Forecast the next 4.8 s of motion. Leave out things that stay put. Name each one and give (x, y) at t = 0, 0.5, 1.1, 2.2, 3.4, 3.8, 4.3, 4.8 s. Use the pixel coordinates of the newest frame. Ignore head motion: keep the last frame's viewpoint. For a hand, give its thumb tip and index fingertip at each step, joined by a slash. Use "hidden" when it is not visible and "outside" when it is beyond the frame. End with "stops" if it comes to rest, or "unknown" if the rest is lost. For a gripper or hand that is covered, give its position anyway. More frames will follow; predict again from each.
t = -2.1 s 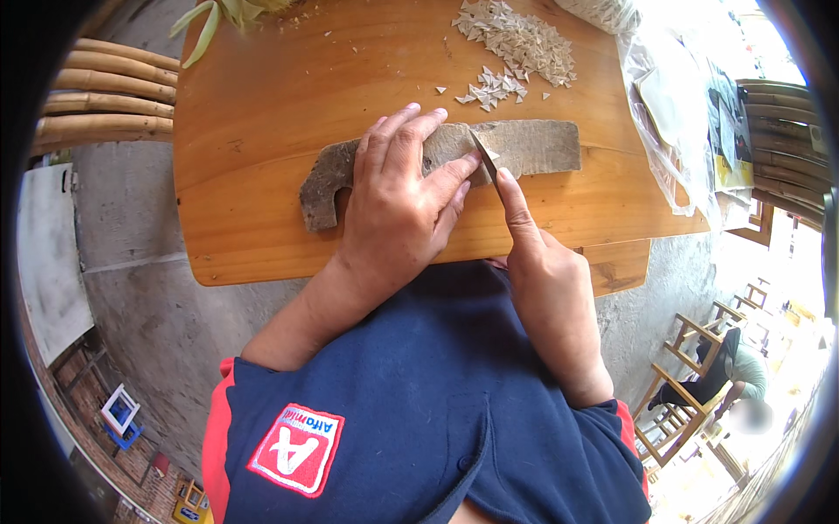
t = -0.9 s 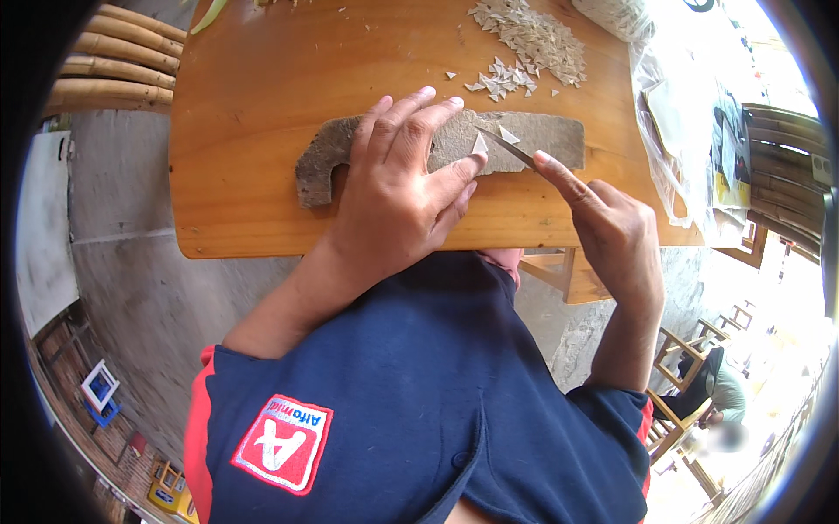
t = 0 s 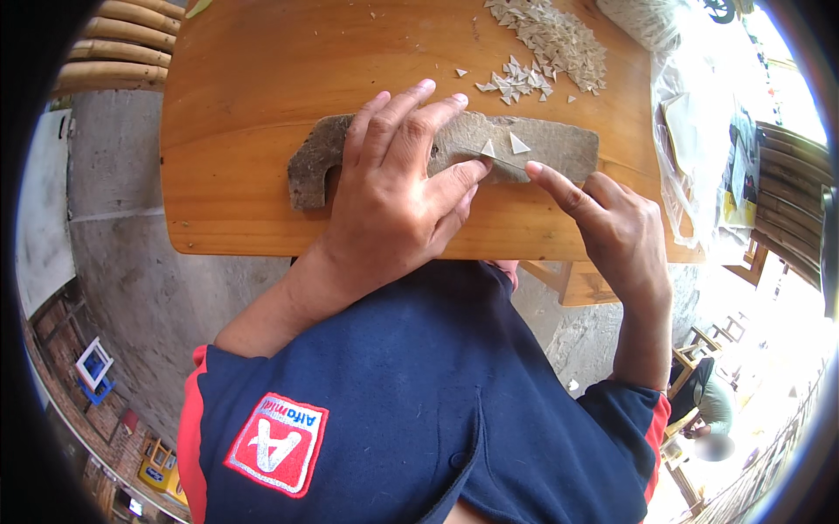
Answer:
small kitchen knife: (520, 169) (547, 184) (509, 203) (508, 207) (603, 97) (612, 73) (609, 79) (616, 82)
larger pale triangular chip: (518, 144) (518, 144) (518, 144) (518, 144) (518, 144) (518, 144) (518, 144) (529, 131)
small pale triangular chip: (488, 149) (502, 116) (502, 116) (502, 116) (502, 116) (502, 116) (498, 102) hidden
left hand: (455, 186)/(472, 166) (455, 183)/(473, 163) (456, 186)/(471, 164) (449, 173)/(465, 155) (458, 118)/(454, 104) (474, 85)/(480, 75) (482, 102)/(469, 88) (504, 131)/(496, 116)
right hand: (585, 205)/(530, 158) (603, 233)/(560, 177) (519, 261)/(519, 184) (510, 263)/(517, 190) (585, 115)/(602, 122) (600, 83)/(612, 97) (606, 92)/(614, 107) (612, 96)/(618, 110)

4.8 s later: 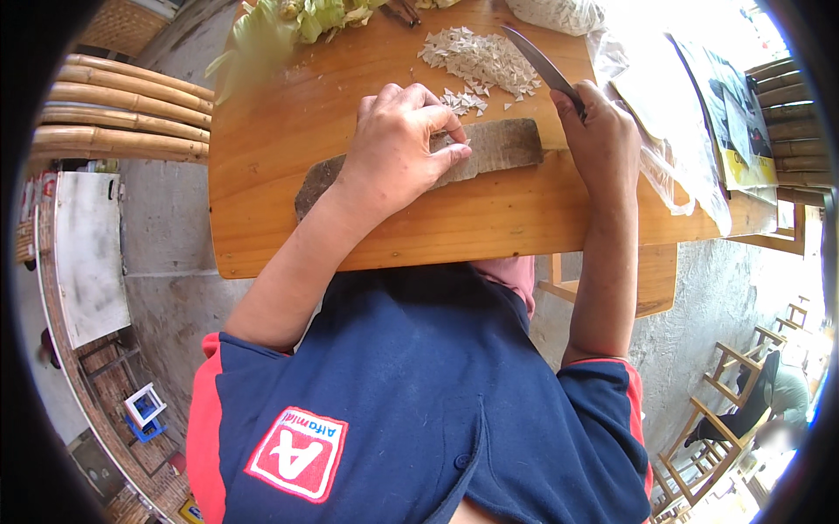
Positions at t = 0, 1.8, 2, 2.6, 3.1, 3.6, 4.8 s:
small kitchen knife: (556, 79) (484, 198) (490, 209) (495, 222) (492, 207) (490, 208) (520, 181)
left hand: (462, 152)/(452, 142) (455, 201)/(458, 158) (453, 199)/(457, 156) (449, 199)/(451, 164) (451, 202)/(453, 171) (451, 204)/(453, 172) (469, 214)/(480, 155)
right hand: (554, 92)/(571, 103) (492, 276)/(499, 186) (499, 272)/(503, 191) (517, 278)/(504, 201) (505, 257)/(494, 188) (508, 269)/(493, 187) (563, 224)/(519, 164)

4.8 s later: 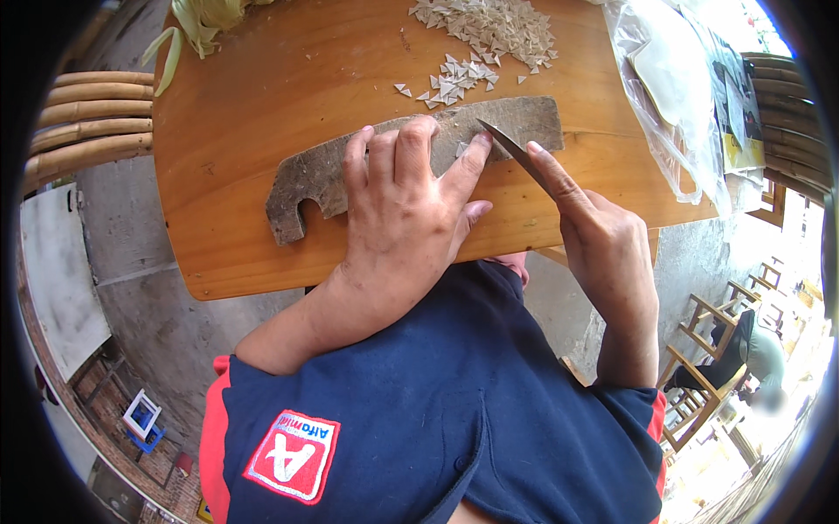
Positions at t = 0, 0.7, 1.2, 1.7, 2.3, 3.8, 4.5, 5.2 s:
small kitchen knife: (528, 164) (539, 182) (530, 169) (567, 133) (552, 85) (571, 151) (510, 197) (500, 188)
left hand: (470, 201)/(486, 136) (471, 202)/(478, 133) (432, 180)/(438, 118) (432, 175)/(445, 117) (436, 189)/(450, 141) (447, 170)/(452, 160) (444, 201)/(463, 169) (445, 205)/(463, 169)
right hand: (571, 210)/(531, 147) (568, 222)/(542, 156) (565, 177)/(554, 165) (589, 130)/(593, 133) (568, 96)/(574, 91) (564, 159)/(580, 164) (532, 226)/(524, 202) (527, 234)/(518, 196)

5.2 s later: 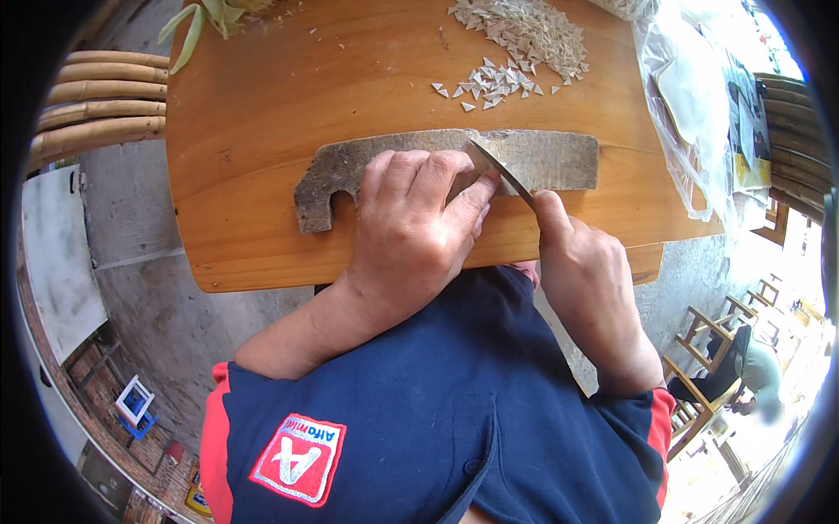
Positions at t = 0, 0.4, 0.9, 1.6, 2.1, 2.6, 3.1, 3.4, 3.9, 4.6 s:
small kitchen knife: (524, 194) (543, 219) (556, 180) (586, 138) (605, 125) (609, 113) (553, 143) (540, 146) (585, 119) (592, 116)
left hand: (471, 208)/(494, 174) (470, 207)/(492, 173) (463, 209)/(474, 189) (440, 149)/(437, 117) (460, 145)/(465, 113) (487, 136)/(513, 93) (419, 107)/(414, 89) (438, 111)/(430, 100) (447, 84)/(462, 73) (119, 308)/(70, 282)
right hand: (548, 241)/(542, 203) (551, 250)/(558, 236) (585, 196)/(584, 193) (602, 142)/(609, 136) (630, 134)/(634, 126) (620, 126)/(628, 114) (576, 148)/(589, 134) (571, 145)/(582, 135) (599, 125)/(613, 115) (606, 121)/(622, 121)

